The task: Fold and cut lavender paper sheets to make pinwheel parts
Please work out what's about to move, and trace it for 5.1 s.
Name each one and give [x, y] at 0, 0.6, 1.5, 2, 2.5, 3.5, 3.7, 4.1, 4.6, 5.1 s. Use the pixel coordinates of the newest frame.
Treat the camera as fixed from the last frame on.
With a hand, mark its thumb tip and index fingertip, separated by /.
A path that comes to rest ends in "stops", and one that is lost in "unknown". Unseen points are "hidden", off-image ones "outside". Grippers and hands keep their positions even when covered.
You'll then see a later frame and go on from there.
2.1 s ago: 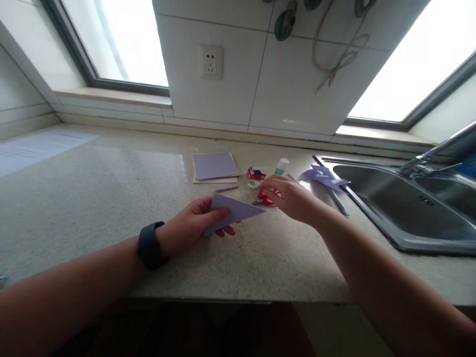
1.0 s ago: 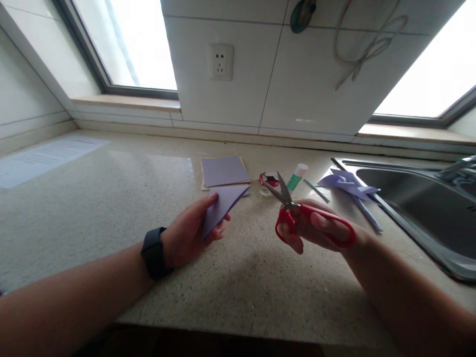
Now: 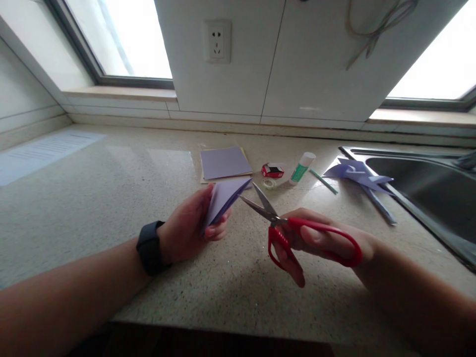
folded lavender paper triangle: [223, 196] [224, 199] [233, 196] [242, 216] [236, 229] [237, 237] stops
red-handled scissors: [283, 225] [282, 217] [299, 207] [316, 228] [317, 243] [318, 248] stops
left hand: [217, 186]/[231, 204] [220, 186]/[231, 207] [231, 202]/[235, 194] [234, 221]/[237, 217] [235, 239]/[240, 235] [239, 244]/[250, 253] [237, 244]/[246, 254] [238, 245]/[246, 258] [238, 246]/[247, 255] [239, 246]/[250, 237]
right hand: [302, 232]/[288, 261] [298, 222]/[284, 251] [318, 206]/[307, 241] [351, 241]/[319, 255] [355, 269]/[317, 270] [356, 281]/[328, 270] [356, 278]/[330, 268] [357, 276]/[333, 268] [354, 270]/[337, 269] [355, 273]/[337, 269]

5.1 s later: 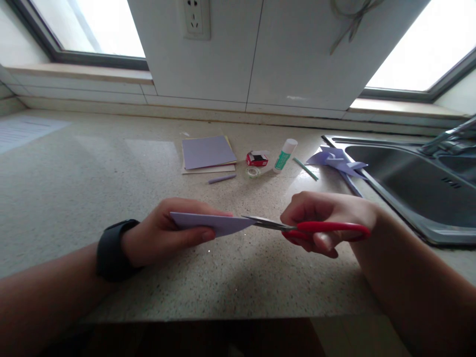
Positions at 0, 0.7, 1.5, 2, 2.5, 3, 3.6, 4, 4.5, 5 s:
folded lavender paper triangle: [212, 222] [210, 230] [209, 231] [209, 233] [211, 234] [211, 233] [213, 237] [215, 243] stops
red-handled scissors: [296, 229] [296, 236] [295, 236] [293, 237] [294, 238] [292, 238] [292, 242] [285, 248] [283, 244] [281, 247]
left hand: [216, 234]/[228, 224] [219, 240]/[235, 235] [218, 239]/[238, 236] [217, 241]/[238, 239] [217, 243]/[237, 240] [220, 243]/[238, 240] [220, 249]/[240, 243] [223, 253]/[245, 247] stops
right hand: [326, 251]/[312, 249] [326, 268]/[309, 253] [325, 268]/[310, 256] [324, 265]/[311, 258] [322, 268]/[311, 259] [316, 268]/[313, 258] [316, 274]/[313, 261] [310, 281]/[303, 264] [309, 278]/[303, 264] [298, 281]/[299, 263]

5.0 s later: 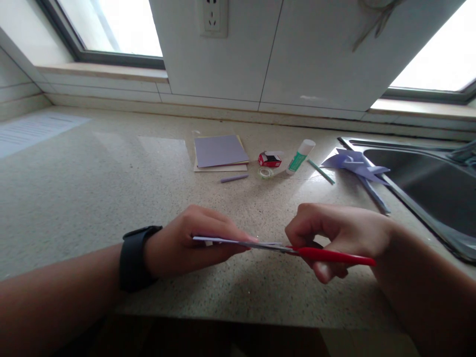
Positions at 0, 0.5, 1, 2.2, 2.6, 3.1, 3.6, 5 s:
folded lavender paper triangle: [233, 242] [233, 240] [235, 245] [237, 250] stops
red-handled scissors: [300, 252] [297, 250] [293, 253] [290, 258] stops
left hand: [239, 254]/[261, 247] [241, 252]/[264, 247] [240, 256]/[261, 248] [243, 258]/[267, 251] stops
right hand: [321, 290]/[318, 270] [316, 287]/[315, 270] [317, 300]/[312, 272] [308, 309]/[307, 274] [306, 309]/[307, 274] [304, 307]/[305, 273] [302, 308]/[306, 274] [305, 300]/[305, 275]

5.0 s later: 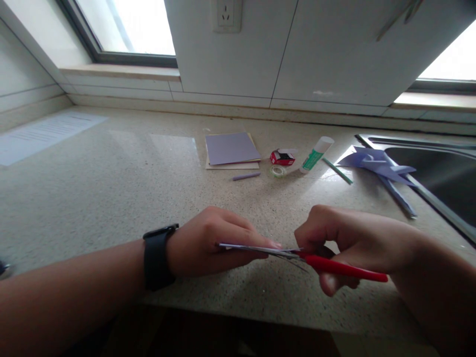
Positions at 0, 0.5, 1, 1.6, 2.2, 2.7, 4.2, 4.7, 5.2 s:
folded lavender paper triangle: [256, 249] [256, 249] [256, 250] [256, 249] [255, 250] [254, 244] [256, 194] [264, 233] [258, 217]
red-handled scissors: [307, 260] [306, 259] [307, 259] [305, 260] [304, 259] [341, 251] [292, 176] [283, 191] [325, 207]
left hand: [261, 258]/[284, 253] [260, 257]/[281, 250] [260, 257]/[282, 251] [261, 258]/[282, 251] [261, 258]/[282, 253] [262, 253]/[281, 243] [255, 224]/[248, 167] [252, 233]/[271, 216] [251, 225]/[270, 214]
right hand: [328, 305]/[324, 278] [326, 307]/[328, 280] [331, 313]/[328, 279] [326, 310]/[324, 277] [325, 311]/[326, 278] [354, 291]/[351, 263] [275, 199]/[285, 200] [277, 225]/[283, 218] [339, 228]/[329, 229]

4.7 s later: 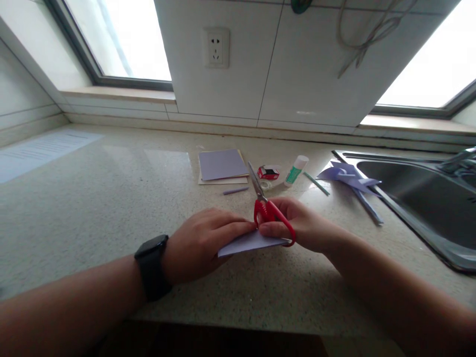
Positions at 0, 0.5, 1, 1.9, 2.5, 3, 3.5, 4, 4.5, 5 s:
folded lavender paper triangle: [249, 243] [244, 229] [237, 222] [236, 225] [237, 225] [237, 226] [236, 226] [240, 235] [242, 242] [241, 242]
red-handled scissors: [264, 205] [298, 219] [329, 230] [325, 232] [326, 233] [326, 234] [327, 234] [321, 240] [317, 246] [317, 248]
left hand: [239, 244]/[255, 228] [238, 237]/[254, 226] [234, 228]/[246, 233] [234, 232]/[244, 238] [235, 231]/[244, 238] [235, 233]/[244, 240] [234, 233]/[243, 239] [236, 241]/[247, 245] [237, 249]/[250, 253] [237, 248]/[249, 252]
right hand: [259, 236]/[265, 229] [307, 236]/[303, 238] [355, 248]/[336, 246] [346, 251]/[333, 249] [344, 253]/[336, 249] [350, 257]/[339, 251] [349, 256]/[337, 250] [343, 265]/[335, 255] [341, 272]/[334, 261] [341, 272]/[334, 264]

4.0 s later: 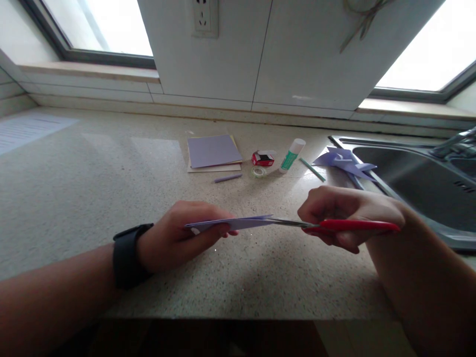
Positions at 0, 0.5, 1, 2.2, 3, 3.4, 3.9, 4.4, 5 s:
folded lavender paper triangle: [231, 223] [232, 230] [231, 231] [232, 230] [233, 237] [234, 233] [239, 235] [242, 241] [245, 244]
red-handled scissors: [318, 226] [314, 232] [314, 234] [306, 237] [300, 240] [300, 239] [305, 239] [307, 243] [306, 245]
left hand: [226, 230]/[238, 233] [227, 238]/[242, 242] [227, 238]/[240, 242] [227, 238]/[252, 225] [231, 246]/[254, 235] [230, 244]/[255, 226] [227, 250]/[258, 219] [233, 258]/[263, 227] [234, 260]/[264, 234]
right hand: [342, 251]/[332, 241] [339, 259]/[331, 247] [340, 259]/[331, 250] [323, 262]/[325, 255] [320, 268]/[318, 258] [320, 265]/[320, 256] [329, 266]/[325, 253] [333, 277]/[323, 259] [330, 282]/[323, 262]

